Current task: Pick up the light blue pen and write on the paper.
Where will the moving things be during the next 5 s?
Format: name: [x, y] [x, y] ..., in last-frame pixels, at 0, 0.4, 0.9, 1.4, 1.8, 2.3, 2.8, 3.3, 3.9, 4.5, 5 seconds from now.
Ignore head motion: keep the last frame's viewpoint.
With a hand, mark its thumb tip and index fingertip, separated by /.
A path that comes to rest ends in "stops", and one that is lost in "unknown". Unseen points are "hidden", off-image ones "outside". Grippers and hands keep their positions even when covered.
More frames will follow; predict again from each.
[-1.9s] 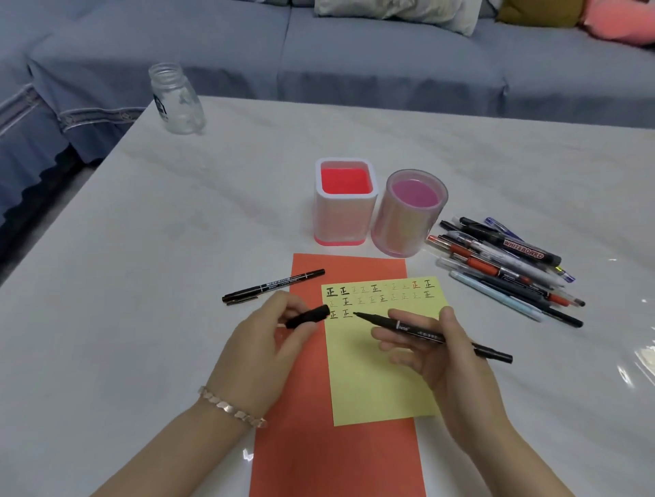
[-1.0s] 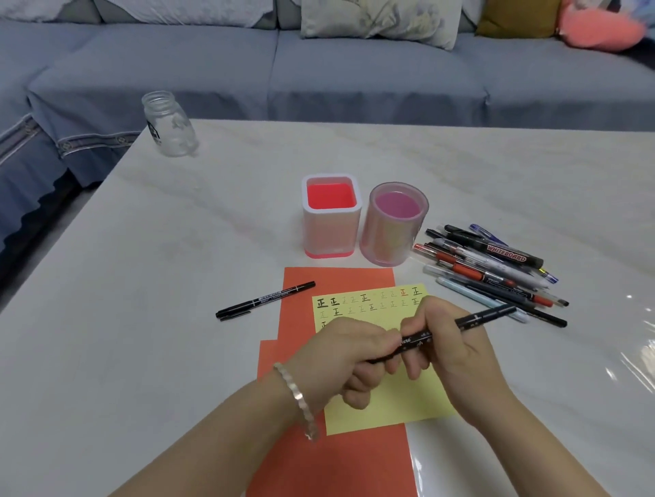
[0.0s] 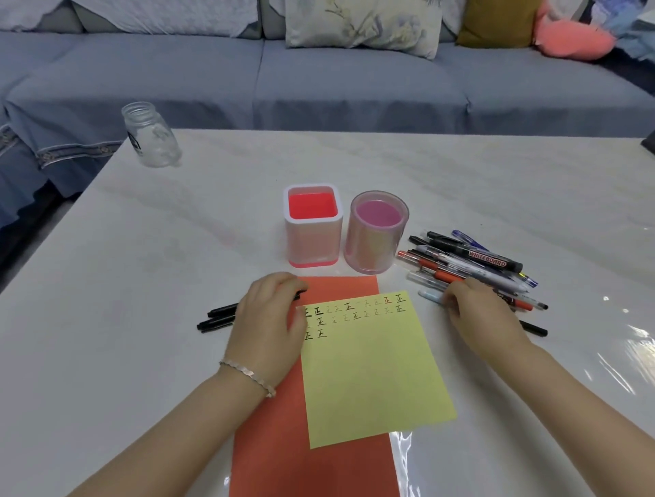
light blue pen: [440, 298] [398, 291] [305, 330] [362, 325] [382, 326] [347, 297] [329, 308] [322, 312] [323, 313] [320, 303] [332, 320]
left hand: [301, 305]/[307, 290] [348, 336]/[355, 314] [339, 346]/[346, 355] [302, 352]/[291, 355] [301, 355]/[295, 328] [333, 376]/[340, 344] [332, 375]/[341, 341] [331, 374]/[341, 339] [331, 375]/[342, 342] [332, 376]/[341, 347] [331, 377]/[343, 350]
right hand: [454, 302]/[446, 298] [410, 287]/[399, 283] [322, 299]/[348, 332] [384, 297]/[408, 325] [399, 298]/[381, 319] [351, 291]/[363, 310] [338, 308]/[351, 322] [338, 313]/[354, 326] [340, 312]/[355, 327] [341, 301]/[353, 308] [359, 330]/[360, 338]

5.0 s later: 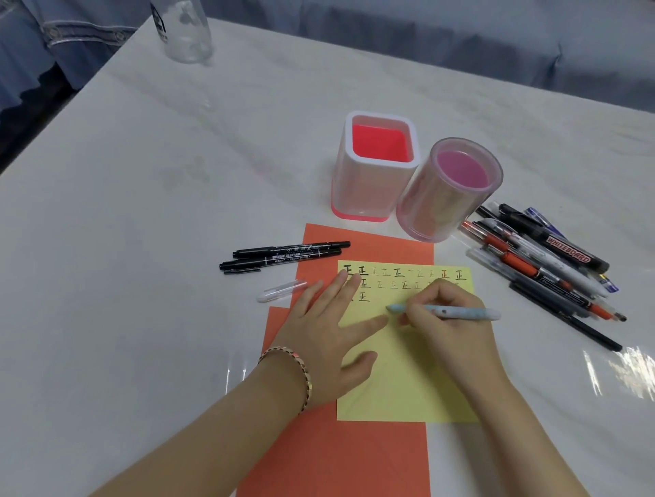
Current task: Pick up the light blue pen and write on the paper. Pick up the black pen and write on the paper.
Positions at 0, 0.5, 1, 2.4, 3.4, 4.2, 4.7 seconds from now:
light blue pen: [443, 312] [476, 324] [454, 339] outside hidden hidden hidden
slim black pen: [565, 317] [565, 317] [565, 317] [565, 317] [565, 317] [565, 317] [549, 303]
left hand: [368, 351]/[382, 323] [369, 352]/[381, 324] [292, 294]/[286, 287] outside outside [286, 318]/[299, 305] [354, 335]/[348, 309]
right hand: [409, 306]/[411, 316] [442, 318]/[440, 327] [407, 322]/[422, 332] outside outside [382, 315]/[371, 317] [558, 317]/[545, 298]

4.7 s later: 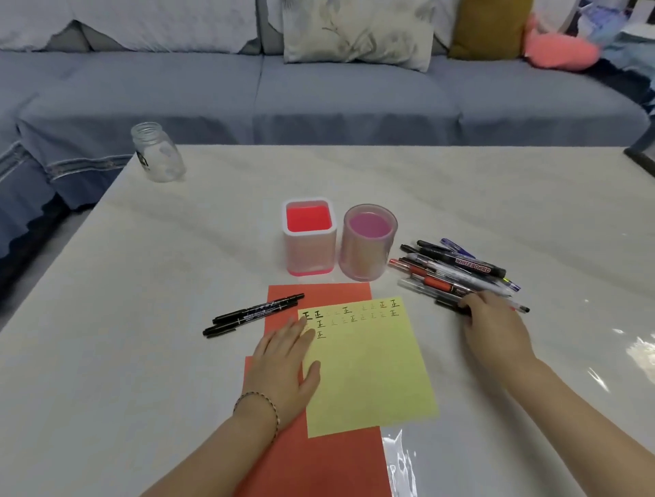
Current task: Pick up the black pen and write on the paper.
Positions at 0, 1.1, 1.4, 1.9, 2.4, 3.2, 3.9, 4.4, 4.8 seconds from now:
slim black pen: [467, 309] [431, 306] [383, 315] [374, 318] [413, 323] [398, 307] [360, 314] stops
slim black pen cap: hidden hidden hidden hidden [261, 344] [250, 330] stops
left hand: [314, 365]/[311, 347] [315, 363]/[312, 342] [326, 332]/[332, 301] [351, 345]/[353, 336] [254, 342]/[265, 342] [329, 382]/[335, 353] stops
right hand: [473, 319]/[464, 307] [416, 296]/[396, 300] [371, 308]/[349, 317] [358, 316]/[346, 336] [396, 313]/[384, 327] [369, 295]/[372, 306] [344, 306]/[350, 329] stops

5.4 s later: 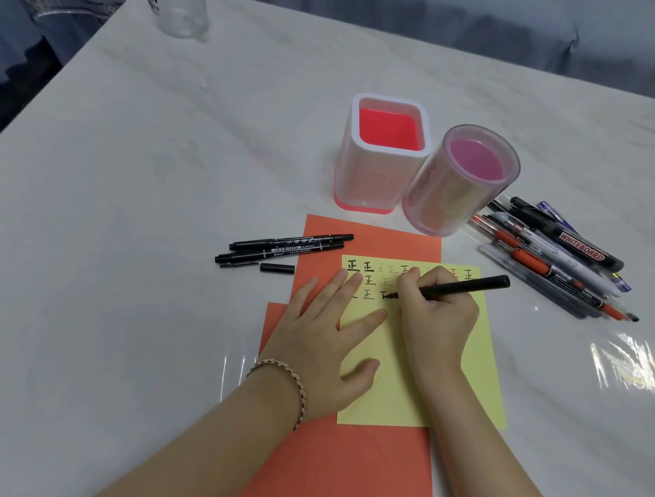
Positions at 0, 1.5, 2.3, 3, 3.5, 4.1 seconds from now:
slim black pen: [447, 288] [477, 295] [519, 326] [556, 355] [552, 341] [303, 276]
slim black pen cap: [277, 268] [277, 268] [303, 266] [394, 327] [456, 340] hidden
gray gel pen: [532, 281] [532, 281] [532, 281] [532, 281] [532, 281] [512, 266]
left hand: [373, 360]/[383, 315] [370, 355]/[378, 315] [300, 264]/[312, 268] [399, 341]/[428, 339] [459, 314]/[470, 370] [269, 284]/[263, 285]
right hand: [410, 272]/[412, 301] [437, 267]/[437, 299] [509, 287]/[463, 306] [525, 323]/[495, 344] [525, 278]/[512, 330] [527, 283]/[507, 271]

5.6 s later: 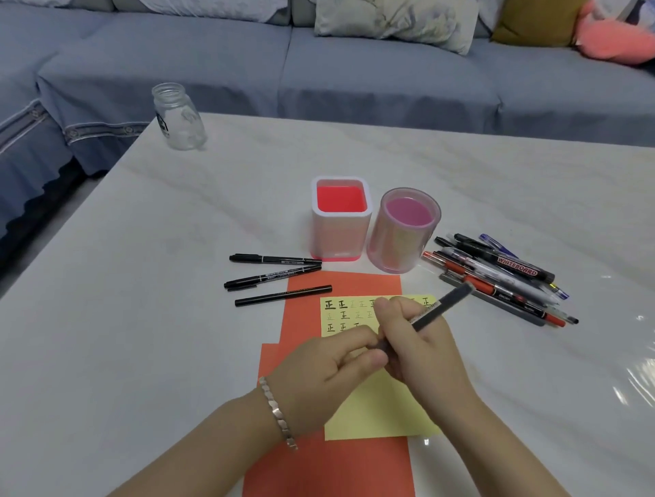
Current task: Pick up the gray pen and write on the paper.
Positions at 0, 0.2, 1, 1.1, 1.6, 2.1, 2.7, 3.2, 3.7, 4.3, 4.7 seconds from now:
gray gel pen: [426, 317] [440, 347] [438, 321] [432, 307] [410, 322] [402, 323] [405, 324] [407, 324] [408, 325] [418, 325] [438, 336]
left hand: [386, 352]/[385, 365] [317, 323]/[330, 302] [345, 383]/[358, 351] [344, 383]/[359, 351] [345, 382]/[358, 352] [346, 383]/[359, 350] [345, 384]/[359, 352] [345, 383]/[359, 352] [345, 384]/[359, 351] [345, 383]/[359, 352] [330, 360]/[344, 338]
right hand: [368, 293]/[391, 339] [392, 307]/[387, 323] [415, 290]/[397, 298] [402, 279]/[390, 299] [383, 313]/[394, 334] [375, 313]/[388, 334] [378, 319]/[392, 336] [380, 320]/[391, 335] [379, 319]/[391, 337] [388, 317]/[398, 334] [393, 313]/[407, 335]

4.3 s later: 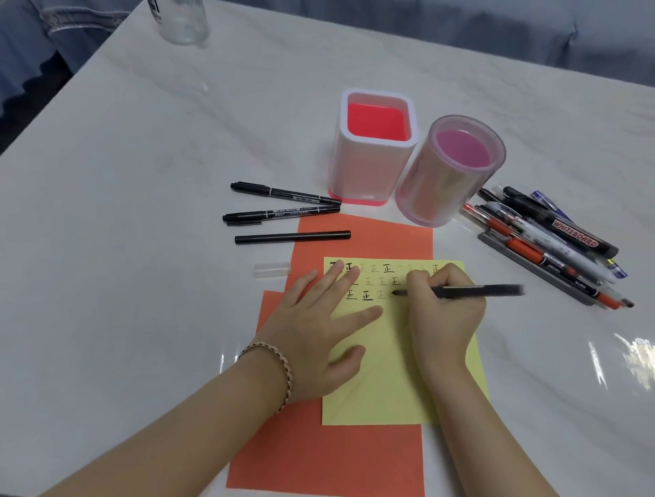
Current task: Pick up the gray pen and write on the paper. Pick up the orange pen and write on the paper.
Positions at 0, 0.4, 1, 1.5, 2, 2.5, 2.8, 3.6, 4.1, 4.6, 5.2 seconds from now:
gray gel pen: [458, 292] [501, 316] [542, 348] outside outside [424, 266] [305, 215] [323, 226] stops
frosted clear pen cap: [272, 270] [272, 270] [310, 279] [378, 308] [475, 337] hidden hidden hidden hidden hidden hidden
orange and black pen: [554, 264] [554, 264] [554, 264] [554, 264] [554, 264] [554, 264] [532, 261] [453, 283] [473, 292] [504, 329] [529, 324]
orange pen cap: hidden hidden hidden hidden hidden hidden hidden [392, 296] [400, 320] [333, 280] [285, 251]
left hand: [356, 344]/[375, 312] [342, 318]/[360, 294] [331, 276]/[331, 277] [399, 315]/[410, 308] [485, 329]/[469, 363] [374, 257]/[375, 256] [270, 224]/[278, 218] [407, 290]/[431, 296] [432, 306]/[429, 332] [278, 255]/[300, 240] [380, 346]/[398, 306]
right hand: [416, 277]/[427, 298] [426, 273]/[440, 301] [481, 282]/[438, 297] [518, 290]/[453, 312] [545, 288]/[505, 332] [511, 270]/[506, 255] [534, 277]/[535, 265] [435, 265]/[437, 289] [413, 257]/[457, 307] [467, 286]/[476, 328] [493, 283]/[472, 285]

